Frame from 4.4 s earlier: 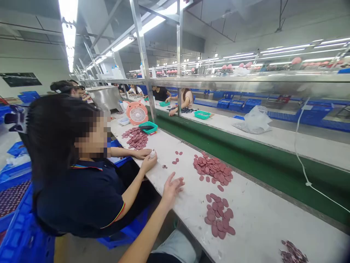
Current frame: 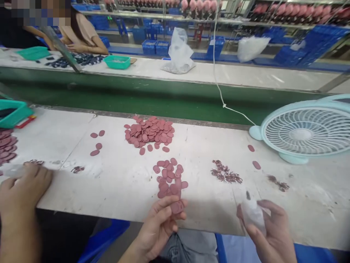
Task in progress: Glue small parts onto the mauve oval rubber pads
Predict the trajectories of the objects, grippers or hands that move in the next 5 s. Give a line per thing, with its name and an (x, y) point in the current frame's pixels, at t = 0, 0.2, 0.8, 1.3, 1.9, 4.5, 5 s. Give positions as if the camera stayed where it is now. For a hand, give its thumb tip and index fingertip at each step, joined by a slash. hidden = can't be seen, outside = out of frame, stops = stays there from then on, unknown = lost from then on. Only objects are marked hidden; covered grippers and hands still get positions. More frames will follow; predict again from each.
translucent glue bottle: hidden (248, 222) (233, 206) (228, 213) (222, 224) hidden hidden
mauve oval rubber pad: (177, 207) (181, 213) (189, 216) (185, 214) (184, 219) (181, 213) hidden
left hand: (172, 207)/(176, 198) (179, 218)/(180, 204) (189, 225)/(189, 208) (181, 216)/(184, 206) (182, 222)/(184, 212) (177, 218)/(179, 207) unknown

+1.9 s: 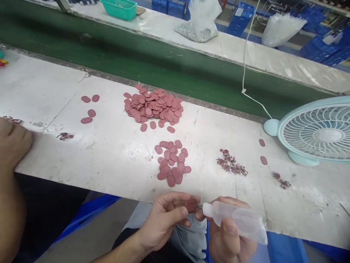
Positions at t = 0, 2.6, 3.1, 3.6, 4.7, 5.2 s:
translucent glue bottle: (237, 219) hidden hidden (253, 189) stops
mauve oval rubber pad: (191, 206) (188, 200) hidden hidden (195, 207) (205, 215)
small red and silver ornament: hidden hidden hidden hidden (240, 210) (213, 218)
left hand: (189, 210)/(190, 199) (184, 205)/(185, 193) unknown

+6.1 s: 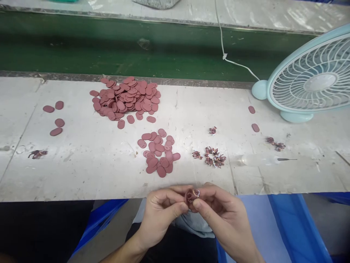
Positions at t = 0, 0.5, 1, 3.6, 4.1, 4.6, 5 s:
left hand: (187, 205)/(186, 204) (187, 207)/(187, 207) (187, 208)/(187, 208) (217, 239)/(224, 246) stops
right hand: (195, 203)/(193, 197) (194, 208)/(194, 202) (194, 207)/(193, 202) (207, 186)/(208, 182) (204, 185)/(205, 184) (203, 186)/(204, 183) (213, 186)/(214, 186)

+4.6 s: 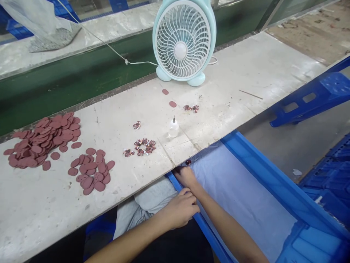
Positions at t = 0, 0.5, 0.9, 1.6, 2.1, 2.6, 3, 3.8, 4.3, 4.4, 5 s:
right hand: (174, 173)/(176, 171) (180, 168)/(183, 168) (185, 166)/(188, 166) (179, 169)/(182, 167) (179, 168)/(182, 167) (212, 184)/(214, 178) (236, 233)/(249, 218) (225, 210)/(236, 198) (182, 174)/(183, 171) (175, 192)/(176, 176) (176, 190)/(175, 177)

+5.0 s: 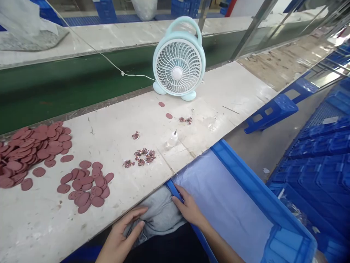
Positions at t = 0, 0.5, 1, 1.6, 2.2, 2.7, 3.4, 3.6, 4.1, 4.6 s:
translucent glue bottle: (172, 140) (172, 140) (172, 140) (172, 140) (170, 145) (168, 150) (144, 177) (145, 175) (143, 181) (128, 208)
mauve oval rubber pad: hidden hidden hidden hidden hidden hidden hidden (131, 210) (124, 213) (120, 215)
left hand: (143, 222)/(147, 210) (140, 223)/(145, 210) (142, 226)/(146, 212) (137, 233)/(142, 218) (95, 197)/(100, 189) (87, 200)/(93, 193) (132, 204)/(141, 198) (129, 209)/(137, 200) (121, 216)/(127, 206) (116, 218)/(122, 207)
right hand: (175, 197)/(173, 184) (177, 173)/(179, 172) (174, 174)/(176, 172) (179, 182)/(180, 185) (176, 138)/(165, 135) (168, 144)/(162, 144) (147, 171)/(131, 181) (147, 169)/(134, 178) (141, 182)/(134, 182) (115, 215)/(127, 195)

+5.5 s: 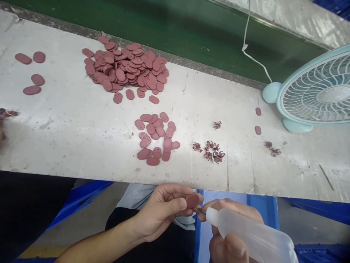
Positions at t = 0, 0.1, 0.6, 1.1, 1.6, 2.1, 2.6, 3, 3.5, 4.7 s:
translucent glue bottle: (252, 235) (249, 235) (277, 184) (262, 174) (252, 167) (245, 162) stops
mauve oval rubber pad: (192, 200) (192, 200) (191, 198) (183, 192) (176, 189) (185, 193) (186, 193) (188, 191) (193, 194) hidden
small red and silver ornament: (217, 125) (217, 125) (217, 125) (217, 125) (217, 129) (188, 191) (189, 192) (192, 191) (197, 194) hidden
left hand: (188, 200)/(192, 192) (188, 200)/(192, 192) (188, 199)/(193, 192) (178, 190)/(182, 184) (171, 190)/(175, 182) (178, 197)/(180, 186) (183, 199)/(180, 201) (184, 197)/(184, 197) (190, 201)/(190, 203) (163, 151)/(168, 148)
right hand: (226, 236)/(227, 205) (235, 242)/(229, 207) (289, 185)/(277, 171) (261, 150)/(250, 147) (220, 132)/(219, 130) (189, 200)/(189, 191) (190, 203)/(190, 196) (192, 200)/(194, 195) (195, 201)/(198, 197) (210, 182)/(211, 183)

